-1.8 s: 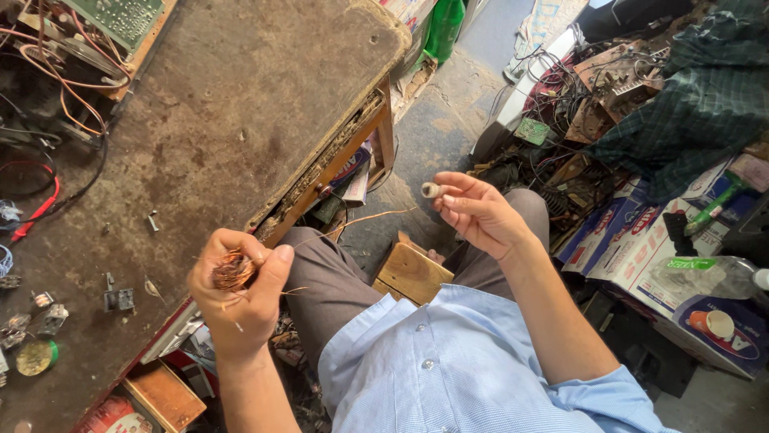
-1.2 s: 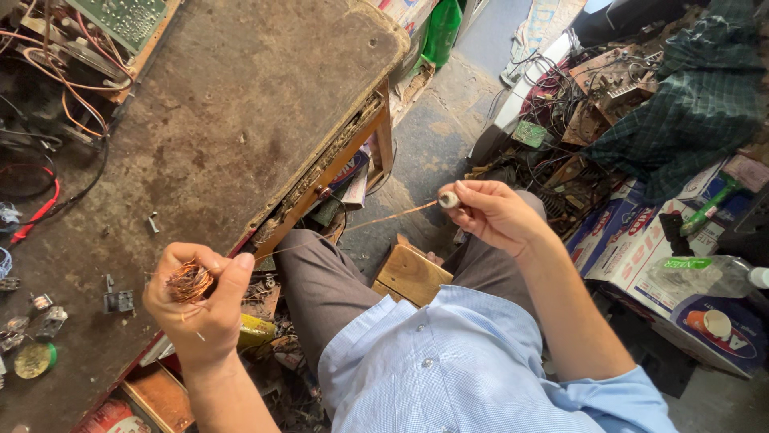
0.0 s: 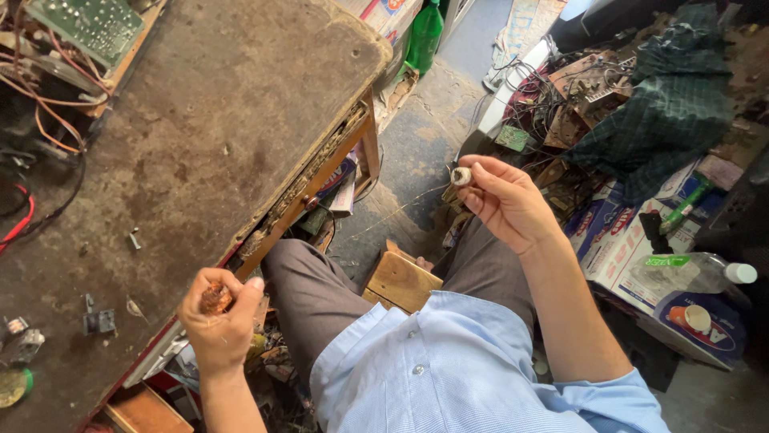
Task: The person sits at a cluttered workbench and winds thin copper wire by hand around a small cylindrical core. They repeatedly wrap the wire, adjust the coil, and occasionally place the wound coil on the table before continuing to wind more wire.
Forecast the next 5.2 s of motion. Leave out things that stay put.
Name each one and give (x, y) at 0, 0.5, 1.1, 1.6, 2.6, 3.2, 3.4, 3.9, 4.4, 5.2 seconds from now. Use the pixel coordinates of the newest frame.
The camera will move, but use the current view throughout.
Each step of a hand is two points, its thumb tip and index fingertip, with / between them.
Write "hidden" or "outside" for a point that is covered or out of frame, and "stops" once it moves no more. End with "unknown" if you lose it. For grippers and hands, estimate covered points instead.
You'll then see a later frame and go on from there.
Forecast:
bundle of copper wire: (215, 298) (101, 266) (289, 282) (391, 226) (350, 191) (353, 199) (370, 227) (331, 215) (394, 222) (341, 209)
small white cylindrical core: (461, 176) (446, 232) (490, 145) (487, 157) (429, 215) (427, 212) (482, 147) (453, 216) (437, 216) (445, 248)
left hand: (255, 280)/(237, 291) (152, 229)/(128, 244) (310, 269)/(292, 275) (404, 226)/(378, 216) (394, 186)/(376, 193) (389, 203)/(372, 207) (403, 226)/(386, 231) (358, 200)/(337, 205) (418, 215)/(403, 212) (366, 195)/(353, 202)
right hand: (480, 166)/(464, 161) (457, 226)/(447, 223) (509, 146)/(502, 137) (488, 172)/(500, 155) (445, 200)/(439, 204) (438, 197)/(433, 205) (492, 145)/(486, 148) (467, 213)/(459, 205) (452, 226)/(445, 203) (460, 229)/(454, 233)

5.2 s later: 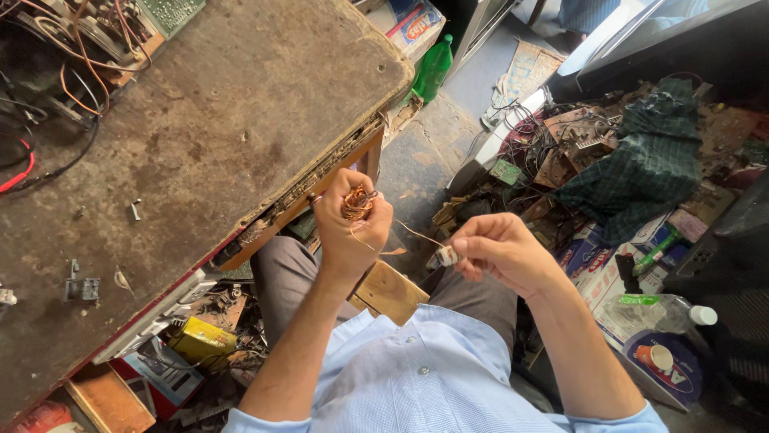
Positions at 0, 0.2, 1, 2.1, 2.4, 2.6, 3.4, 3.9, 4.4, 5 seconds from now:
bundle of copper wire: (357, 203) (384, 228) (382, 246) (363, 244) (303, 204) (307, 212) (35, 239) (322, 176) (379, 187) (371, 159)
small white cylindrical core: (447, 255) (455, 206) (452, 198) (502, 192) (462, 258) (488, 191) hidden hidden hidden hidden
left hand: (382, 194)/(370, 198) (407, 228)/(396, 228) (407, 232)/(392, 234) (383, 230)/(373, 231) (327, 193)/(317, 196) (336, 190)/(323, 200) (72, 197)/(89, 239) (293, 162)/(334, 169) (377, 176)/(390, 176) (365, 165)/(349, 146)
right hand: (463, 239)/(457, 242) (467, 195)/(461, 199) (468, 195)/(465, 196) (518, 187)/(512, 193) (474, 247)/(474, 252) (499, 191)/(497, 188) (635, 179)/(645, 179) (460, 168)/(478, 139) (419, 184)/(415, 178) (407, 228)/(396, 216)

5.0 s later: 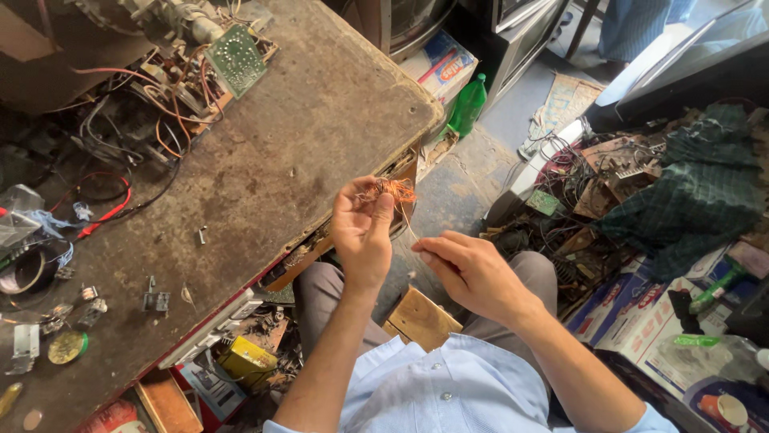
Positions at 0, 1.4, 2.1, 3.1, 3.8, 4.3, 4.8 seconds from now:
bundle of copper wire: (394, 192) (424, 224) (422, 206) (293, 221) (297, 266) (371, 238) (349, 274)
small white cylindrical core: hidden hidden (450, 253) (314, 244) (329, 270) hidden hidden
left hand: (389, 198)/(375, 181) (429, 192)/(427, 165) (408, 212)/(406, 187) (284, 231)/(278, 205) (282, 270)/(272, 244) (355, 258)/(341, 235) (333, 285)/(322, 264)
right hand: (427, 256)/(416, 245) (437, 222)/(435, 219) (456, 199)/(448, 194) (320, 209)/(313, 208) (317, 237)/(309, 228) (383, 222)/(378, 215) (364, 255)/(349, 242)

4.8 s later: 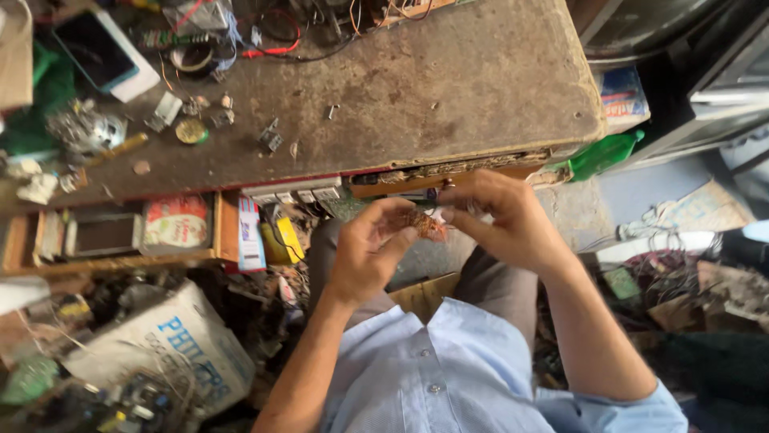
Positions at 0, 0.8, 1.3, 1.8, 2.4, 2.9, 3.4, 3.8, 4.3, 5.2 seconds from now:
bundle of copper wire: (429, 226) (345, 241) (374, 221) (405, 215) (401, 203) (405, 226) (391, 211) (399, 220) (398, 209) (421, 218)
small white cylindrical core: hidden (382, 238) (427, 221) (463, 225) (467, 225) (470, 215) (460, 219) (467, 212) (473, 222) (461, 215)
left hand: (411, 226)/(413, 203) (337, 212)/(351, 205) (402, 226)/(397, 205) (437, 214)/(432, 185) (427, 206)/(424, 176) (433, 232)/(432, 198) (420, 217)/(417, 184) (431, 225)/(428, 203) (439, 220)/(425, 189) (455, 220)/(457, 210)
right hand: (452, 219)/(447, 199) (390, 239)/(388, 211) (429, 228)/(429, 204) (468, 228)/(473, 203) (466, 236)/(467, 212) (493, 208)/(472, 201) (472, 221)/(460, 210) (486, 211)/(477, 207) (496, 209)/(474, 217) (456, 239)/(470, 203)

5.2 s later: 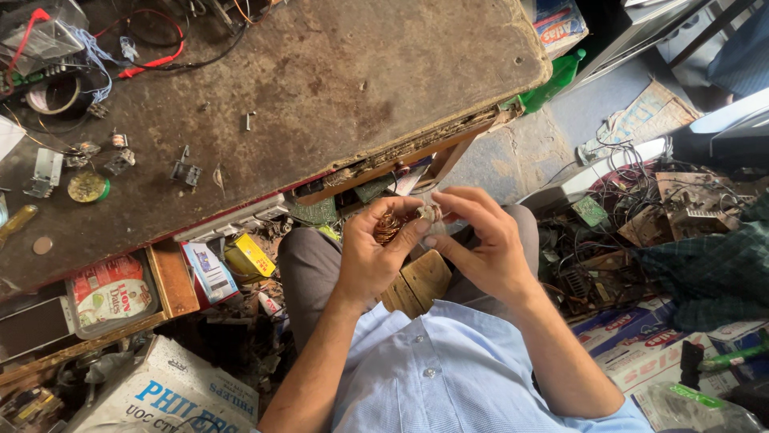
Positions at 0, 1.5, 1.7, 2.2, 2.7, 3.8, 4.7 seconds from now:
bundle of copper wire: (387, 227) (380, 237) (383, 237) (393, 250) (380, 241) (373, 240) (391, 251)
small white cylindrical core: (429, 213) (420, 223) (420, 223) (426, 222) (423, 235) (429, 220) (446, 229)
left hand: (424, 221)/(423, 208) (415, 226)/(418, 217) (415, 226)/(413, 212) (425, 239)/(424, 215) (413, 234)/(418, 226) (411, 242)/(414, 220) (418, 240)/(409, 218)
right hand: (429, 239)/(435, 199) (468, 200)/(456, 206) (465, 207)/(454, 206) (441, 228)/(434, 227) (446, 227)/(441, 230) (437, 233)/(433, 211) (461, 217)/(448, 228)

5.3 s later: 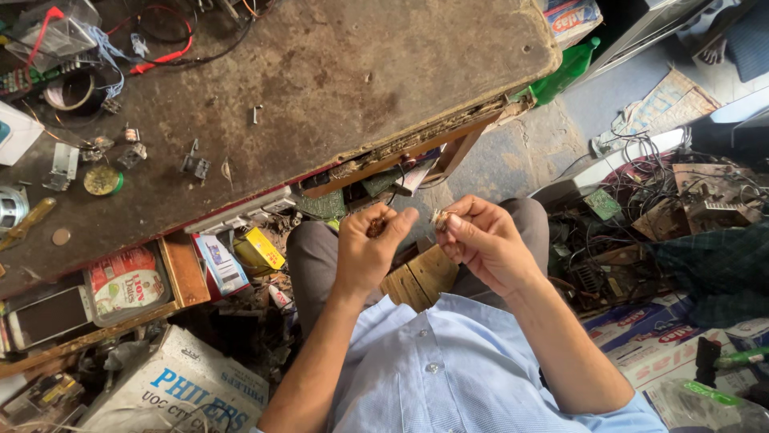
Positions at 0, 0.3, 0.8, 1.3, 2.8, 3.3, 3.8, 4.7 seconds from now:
bundle of copper wire: (377, 225) (393, 238) (420, 262) (383, 220) (439, 162) (437, 212) hidden hidden
small white cylindrical core: (442, 219) (446, 201) (445, 202) (421, 240) (496, 180) (493, 196) (478, 207) (463, 152)
left hand: (412, 212)/(401, 240) (432, 236)/(410, 265) (453, 258)/(432, 287) (413, 207)/(406, 235) (475, 167)/(474, 165) (471, 199)/(469, 202) (451, 194)/(455, 199) (476, 251)/(477, 254)
right hand: (456, 217)/(452, 219) (462, 204)/(458, 198) (465, 195)/(456, 197) (427, 225)/(434, 236) (507, 184)/(498, 169) (513, 194)/(499, 194) (500, 204)/(492, 210) (480, 154)/(475, 160)

